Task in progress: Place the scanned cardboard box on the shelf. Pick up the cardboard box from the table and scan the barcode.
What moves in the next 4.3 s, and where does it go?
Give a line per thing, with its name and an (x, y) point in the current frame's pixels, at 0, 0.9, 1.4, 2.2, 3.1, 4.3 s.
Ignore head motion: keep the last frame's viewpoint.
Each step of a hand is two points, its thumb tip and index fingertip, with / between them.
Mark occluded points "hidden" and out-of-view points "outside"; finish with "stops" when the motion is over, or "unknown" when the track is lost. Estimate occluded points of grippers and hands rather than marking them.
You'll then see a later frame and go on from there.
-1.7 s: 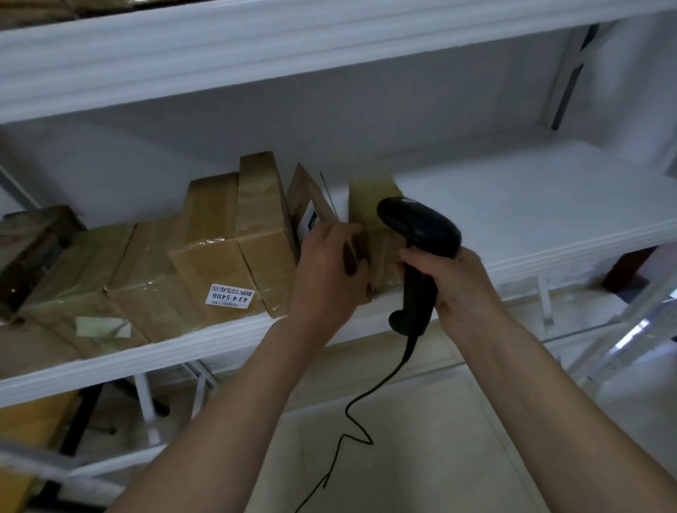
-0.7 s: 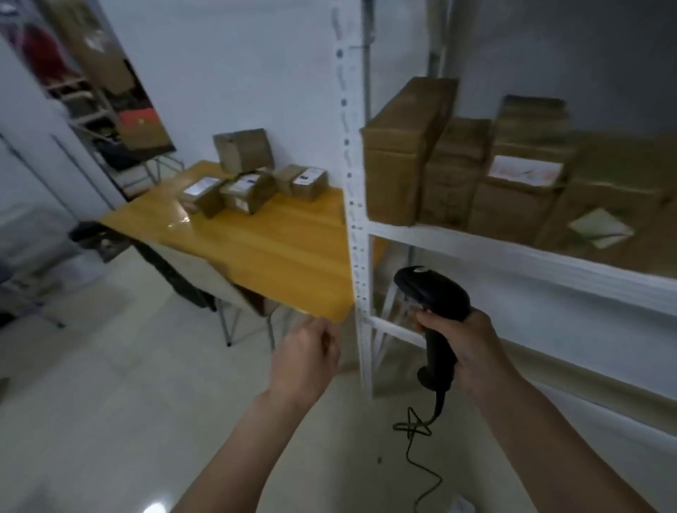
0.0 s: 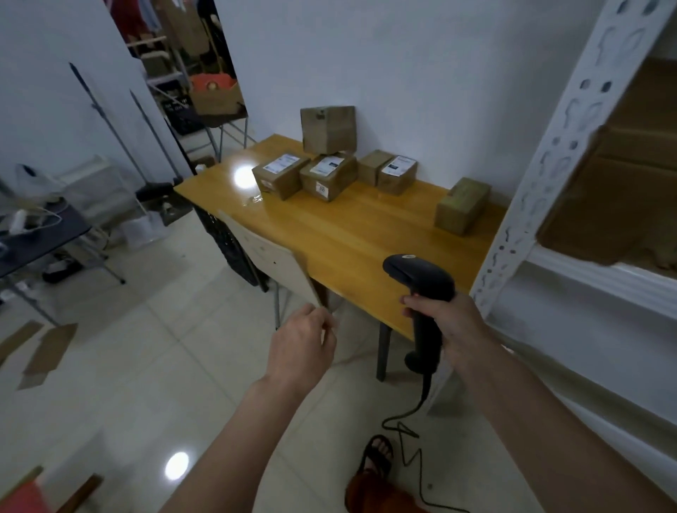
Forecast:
black corded barcode scanner: (426, 292) (439, 187) (460, 181) (473, 203) (449, 208) (449, 212)
small yellow-taped cardboard box: (462, 205) (462, 205) (462, 205) (455, 208) (421, 221) (409, 229)
left hand: (328, 326)/(333, 324) (392, 194)/(393, 194) (431, 187)/(436, 180) (453, 205)/(449, 196) (423, 219)/(413, 196) (416, 234)/(397, 205)
right hand: (398, 301)/(407, 297) (419, 187)/(424, 191) (447, 182)/(449, 182) (458, 204)/(460, 206) (433, 207)/(438, 209) (433, 213)/(437, 213)

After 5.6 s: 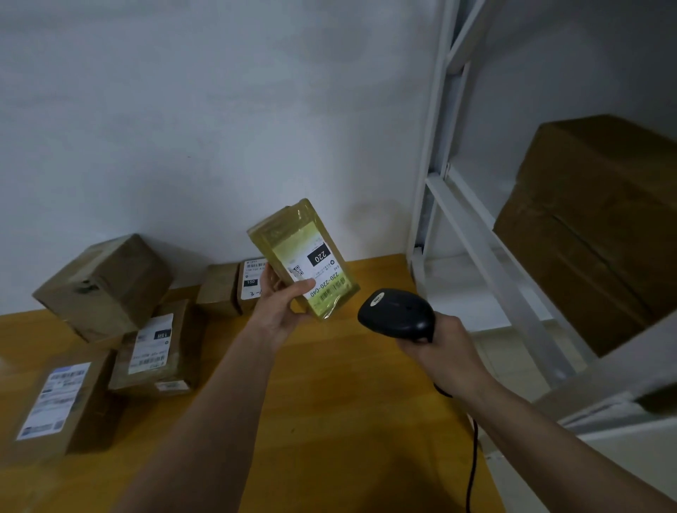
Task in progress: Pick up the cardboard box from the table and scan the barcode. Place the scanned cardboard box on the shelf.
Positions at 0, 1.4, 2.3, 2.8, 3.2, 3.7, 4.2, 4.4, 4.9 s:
black corded barcode scanner: (402, 319) (524, 448) hidden outside hidden outside outside outside outside
small yellow-taped cardboard box: (304, 259) (419, 471) outside outside outside outside outside outside outside
left hand: (320, 291)/(289, 257) (389, 488)/(414, 406) outside outside outside outside outside outside outside
right hand: (396, 341)/(397, 337) (502, 471)/(518, 483) outside outside outside outside outside outside outside

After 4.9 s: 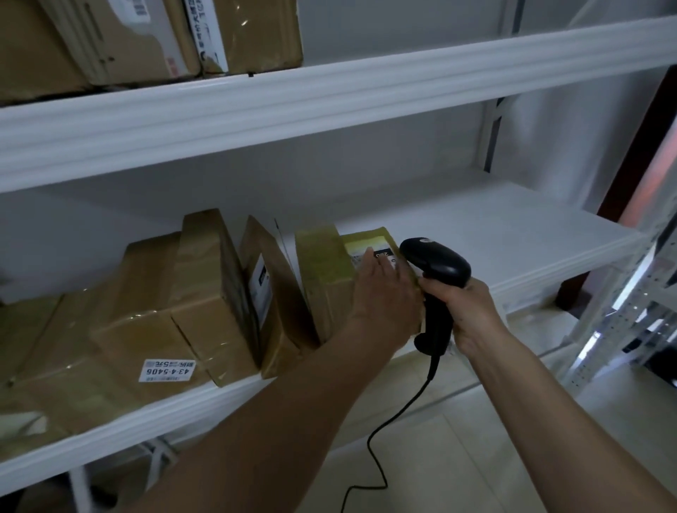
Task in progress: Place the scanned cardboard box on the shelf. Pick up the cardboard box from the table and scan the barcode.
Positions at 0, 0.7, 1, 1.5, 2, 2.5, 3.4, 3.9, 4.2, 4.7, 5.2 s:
black corded barcode scanner: (438, 275) (418, 305) (292, 402) outside outside outside outside outside outside outside outside
small yellow-taped cardboard box: (376, 259) (363, 287) (363, 287) hidden hidden hidden hidden hidden hidden hidden hidden
left hand: (414, 297)/(406, 249) (373, 338)/(370, 321) (230, 438)/(231, 425) outside outside outside outside outside outside outside outside
right hand: (417, 285)/(423, 276) (391, 319)/(400, 305) (265, 425)/(274, 408) outside outside outside outside outside outside outside outside

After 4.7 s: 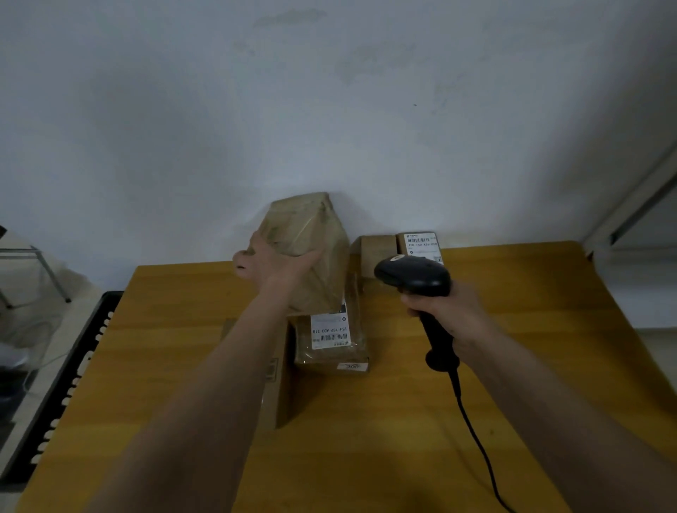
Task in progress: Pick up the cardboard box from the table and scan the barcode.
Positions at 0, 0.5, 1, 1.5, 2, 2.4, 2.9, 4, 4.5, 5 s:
black corded barcode scanner: (423, 287) (529, 316) (547, 381) (547, 387) (570, 393) (570, 389) (556, 393) (560, 366) (552, 358) (563, 368)
brown cardboard box labeled 3-2-4: (305, 252) (426, 317) (438, 378) (436, 376) (422, 371) (457, 383) (456, 384) (452, 381) (454, 372) (457, 357)
left hand: (319, 249)/(257, 235) (424, 326)/(376, 318) (445, 408)/(409, 395) (486, 410)/(418, 354) (505, 413)/(421, 348) (501, 412)/(440, 374) (508, 428)/(443, 374) (457, 383)/(396, 348) (465, 367)/(440, 321) (468, 346)/(448, 315)
right hand: (398, 300)/(407, 287) (497, 326)/(505, 324) (521, 385)/(526, 379) (520, 382)/(529, 380) (544, 391)/(550, 388) (544, 394)/(544, 387) (526, 402)/(528, 391) (535, 378)/(540, 364) (529, 374)/(529, 357) (542, 381)/(549, 368)

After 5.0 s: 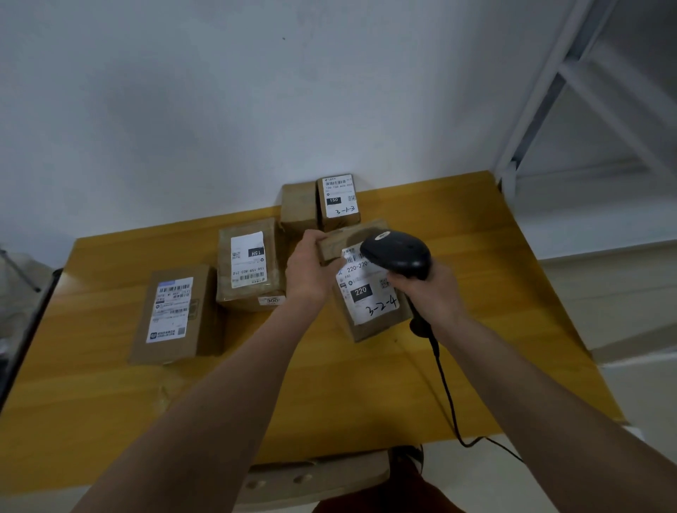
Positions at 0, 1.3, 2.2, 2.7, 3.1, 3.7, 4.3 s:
black corded barcode scanner: (403, 262) (450, 268) (481, 269) outside outside hidden hidden
brown cardboard box labeled 3-2-4: (366, 282) (368, 285) (402, 286) (573, 400) outside hidden hidden
left hand: (343, 260)/(326, 236) (334, 258)/(333, 238) (404, 278)/(393, 271) (589, 418)/(558, 366) outside unknown
right hand: (387, 275)/(392, 264) (427, 277)/(431, 272) (456, 278)/(458, 279) outside outside unknown

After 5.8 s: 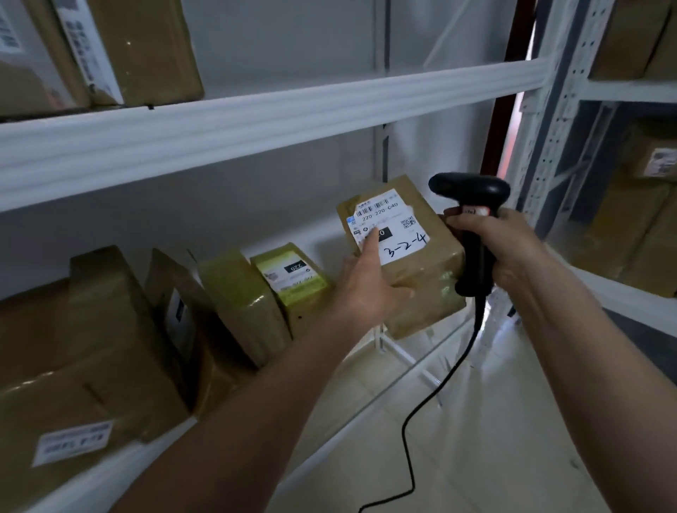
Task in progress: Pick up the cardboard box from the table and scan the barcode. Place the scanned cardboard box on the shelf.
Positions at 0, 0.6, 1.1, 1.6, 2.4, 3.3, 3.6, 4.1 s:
black corded barcode scanner: (475, 209) (401, 209) (384, 228) (39, 467) hidden hidden hidden hidden
brown cardboard box labeled 3-2-4: (404, 254) (351, 245) (334, 238) hidden hidden hidden hidden hidden
left hand: (415, 290)/(373, 223) (363, 244)/(333, 220) (321, 261)/(320, 248) outside unknown
right hand: (446, 222)/(447, 214) (379, 216)/(380, 213) (362, 242)/(367, 234) outside unknown

